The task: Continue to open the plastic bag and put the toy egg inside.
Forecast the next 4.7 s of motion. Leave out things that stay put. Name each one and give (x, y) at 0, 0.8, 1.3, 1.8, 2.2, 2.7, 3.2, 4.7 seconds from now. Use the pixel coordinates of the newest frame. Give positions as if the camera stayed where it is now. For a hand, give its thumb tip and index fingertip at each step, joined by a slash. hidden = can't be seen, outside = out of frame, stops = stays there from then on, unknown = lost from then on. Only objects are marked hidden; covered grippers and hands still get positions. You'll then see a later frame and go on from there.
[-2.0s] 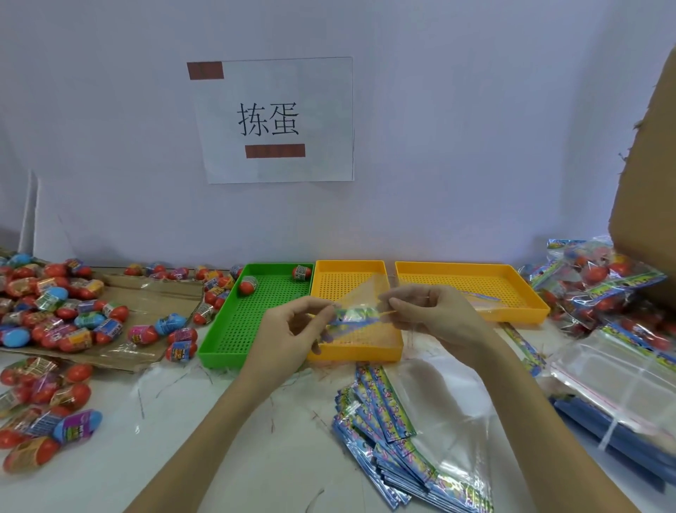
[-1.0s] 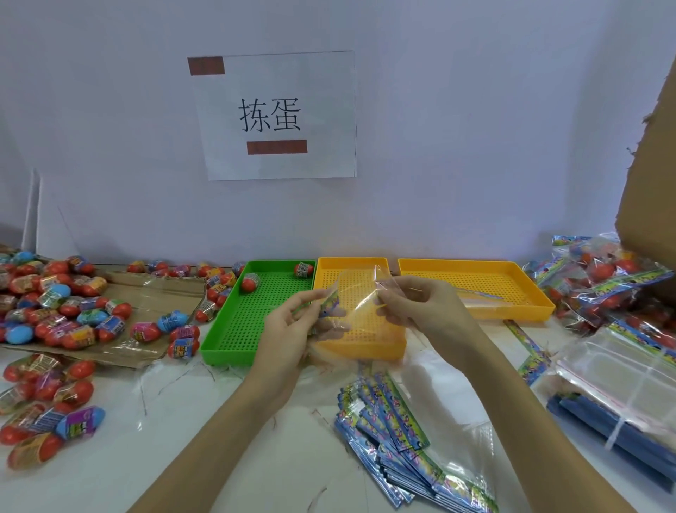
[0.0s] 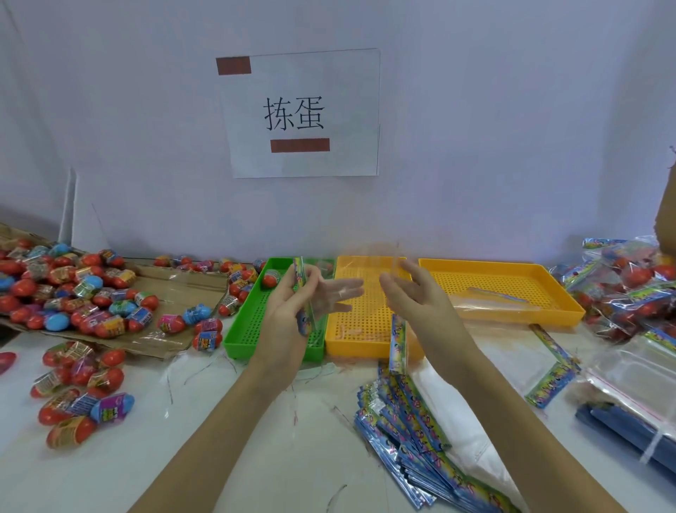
clear plastic bag with colorful header: (338, 288) (337, 288) (339, 290) (352, 291) (355, 292) (362, 287) (336, 307) (296, 280)
clear plastic bag with colorful header: (407, 344) (426, 353) (448, 371) stops
red toy egg with grayish wrapper: (324, 267) (324, 267) (324, 267) (324, 267) (324, 267) (324, 267) hidden (341, 270)
left hand: (316, 269)/(336, 276) (329, 283)/(321, 288) (330, 288)/(320, 281) (344, 301)/(337, 301) (351, 304)/(340, 307) (331, 298)/(328, 295) (345, 306)/(329, 303) (296, 284)/(280, 267)
right hand: (380, 277)/(394, 258) (396, 275)/(384, 285) (358, 313)/(350, 299) (377, 291)/(373, 297) (376, 299)/(360, 301) (376, 291)/(364, 290) (345, 315)/(329, 309) (333, 276)/(329, 249)

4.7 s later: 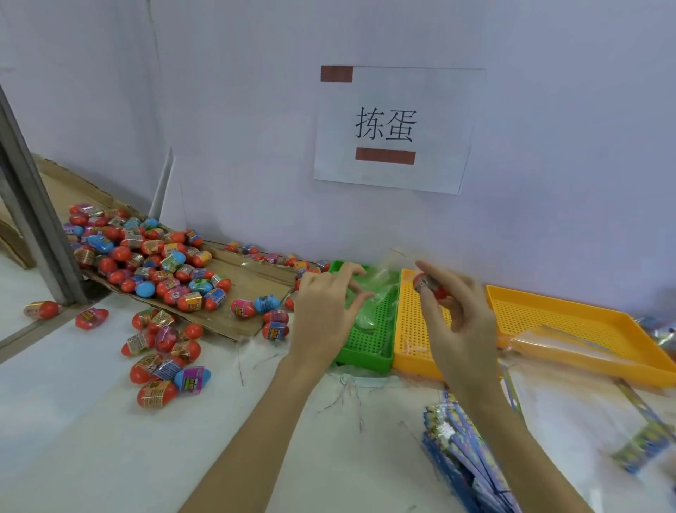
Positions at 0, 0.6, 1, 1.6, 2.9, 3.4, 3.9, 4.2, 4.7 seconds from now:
clear plastic bag with colorful header: (375, 288) (389, 290) (391, 304) (397, 308) (322, 273) (382, 303) (390, 321) (394, 320) (398, 320)
red toy egg with grayish wrapper: (428, 286) (436, 275) (412, 284) (399, 298) hidden hidden hidden hidden hidden
red toy egg with grayish wrapper: (338, 282) (338, 282) (338, 282) (338, 282) (358, 274) (420, 283) (405, 296) (411, 302) (413, 296)
left hand: (375, 292)/(362, 273) (387, 299)/(375, 279) (404, 301)/(391, 277) (403, 308)/(401, 288) (312, 256)/(297, 261) (397, 304)/(381, 282) (409, 316)/(401, 282) (410, 320)/(401, 282) (408, 316)/(408, 271)
right hand: (422, 290)/(422, 264) (431, 285)/(446, 264) (413, 297)/(420, 276) (407, 303)/(408, 294) (348, 273)/(357, 266) (421, 296)/(428, 274) (411, 306)/(408, 281) (414, 312)/(409, 286) (419, 307)/(415, 281)

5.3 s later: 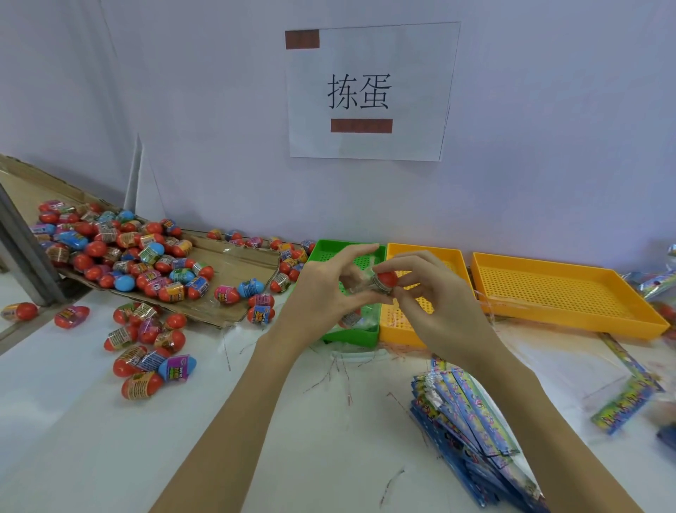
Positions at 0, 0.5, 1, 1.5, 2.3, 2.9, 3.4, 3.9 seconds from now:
clear plastic bag with colorful header: (367, 296) (366, 304) (368, 298) (375, 297) (374, 299) (374, 305) (382, 272) (405, 278)
red toy egg with grayish wrapper: (352, 315) (354, 318) (357, 312) (366, 308) (379, 300) (370, 313) (379, 285) (415, 301)
red toy egg with grayish wrapper: (382, 279) (388, 288) (386, 282) (379, 275) (377, 278) (374, 289) (391, 277) (411, 288)
left hand: (391, 296)/(378, 244) (387, 283)/(384, 248) (378, 255)/(381, 245) (390, 293)/(387, 272) (371, 264)/(382, 271) (375, 267)/(379, 274) (371, 259)/(370, 262) (392, 269)/(386, 270)
right hand: (397, 288)/(377, 268) (387, 300)/(375, 272) (390, 288)/(386, 269) (401, 278)/(396, 270) (378, 312)/(379, 286) (376, 306)/(378, 302) (415, 258)/(428, 248) (379, 291)/(390, 289)

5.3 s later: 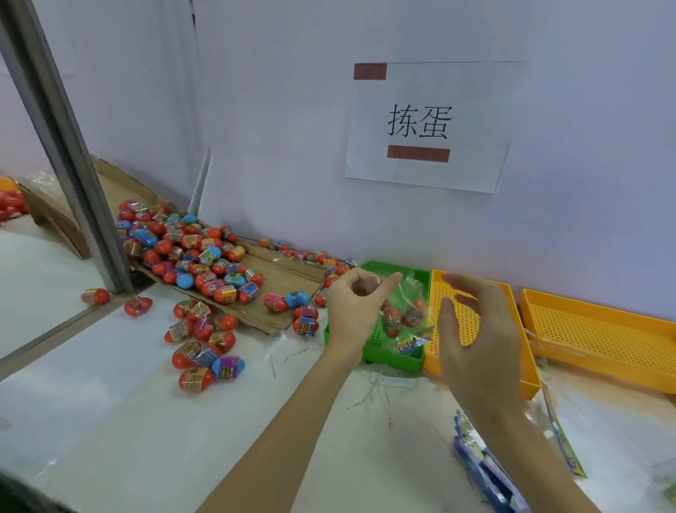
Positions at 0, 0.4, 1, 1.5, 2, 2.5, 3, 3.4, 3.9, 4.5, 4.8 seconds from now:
clear plastic bag with colorful header: (401, 312) (402, 319) (402, 330) (416, 310) (446, 330) (449, 336) (448, 334) (449, 331) (443, 333) (412, 310) (415, 308)
red toy egg with grayish wrapper: (392, 323) (395, 327) (399, 333) (403, 322) (434, 334) (436, 334) (437, 335) (438, 335) (422, 331) (405, 326) (401, 324)
red toy egg with grayish wrapper: (414, 314) (418, 316) (423, 319) (427, 321) (452, 338) (450, 340) (453, 341) (456, 341) (442, 330) (427, 320) (425, 319)
red toy egg with blue wrapper: (305, 326) (337, 293) (380, 250) (497, 310) (477, 295) (459, 310) (448, 320) (458, 310) (433, 327) (394, 291) (394, 295)
red toy egg with pink wrapper: (306, 312) (332, 284) (370, 242) (498, 293) (504, 295) (511, 296) (511, 296) (511, 296) (511, 296) (502, 297) (497, 297)

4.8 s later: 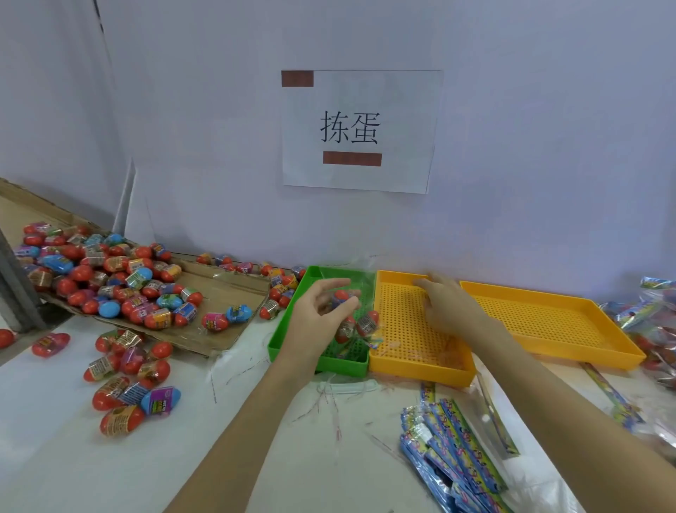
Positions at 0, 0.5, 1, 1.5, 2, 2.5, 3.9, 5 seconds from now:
clear plastic bag with colorful header: (357, 312) (360, 319) (386, 330) (389, 325) (392, 330) (404, 330) (409, 386) (391, 398)
red toy egg with grayish wrapper: (345, 330) (353, 339) hidden hidden hidden (384, 348) (397, 401) (370, 407)
red toy egg with grayish wrapper: (368, 323) (375, 329) (395, 339) (401, 342) (407, 345) (415, 348) (426, 405) (399, 424)
red toy egg with blue wrapper: (340, 300) (348, 306) (381, 324) (380, 319) (383, 326) (387, 311) (403, 375) (381, 384)
red toy egg with pink wrapper: (430, 294) (425, 295) (410, 304) (398, 315) (407, 327) (417, 317) (423, 377) (407, 396)
left hand: (355, 301)/(352, 282) (366, 314)/(356, 287) (398, 335)/(391, 311) (395, 331)/(395, 299) (405, 339)/(401, 306) (406, 319)/(398, 286) (391, 322)/(415, 331) (396, 321)/(400, 331)
right hand: (429, 299)/(417, 281) (420, 292)/(427, 283) (406, 316)/(417, 285) (405, 332)/(394, 298) (422, 324)/(405, 317) (427, 302)/(418, 298) (403, 330)/(405, 318) (405, 330)/(408, 319)

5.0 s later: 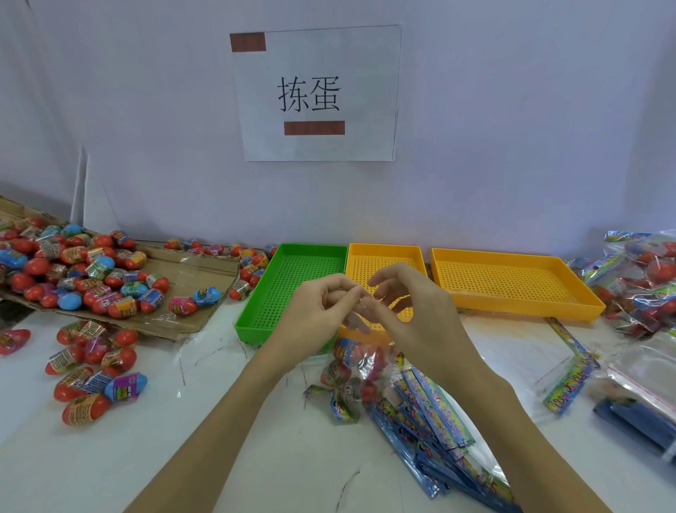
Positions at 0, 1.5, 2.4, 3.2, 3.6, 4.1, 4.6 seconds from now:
clear plastic bag with colorful header: (357, 365) (357, 363) (358, 363) (351, 353) (356, 361) (364, 321) (362, 331)
red toy egg with grayish wrapper: (336, 376) (343, 384) (344, 384) (347, 373) (349, 380) (342, 345) (337, 349)
red toy egg with grayish wrapper: (364, 389) (364, 386) (365, 385) (363, 372) (366, 379) (368, 345) (364, 358)
red toy egg with blue wrapper: (346, 352) (355, 348) (358, 350) (349, 339) (353, 348) (347, 318) (348, 328)
red toy egg with pink wrapper: (370, 362) (374, 360) (375, 360) (371, 347) (374, 355) (371, 315) (373, 329)
left hand: (360, 290)/(366, 300) (364, 301)/(369, 300) (367, 310)/(370, 304) (363, 298)/(371, 290) (370, 305)/(377, 296) (330, 279)/(336, 274) (339, 283)/(345, 279)
right hand: (367, 297)/(370, 286) (371, 303)/(370, 296) (376, 303)/(380, 306) (377, 292)/(377, 284) (380, 297)/(387, 300) (494, 286)/(489, 299) (450, 285)/(442, 273)

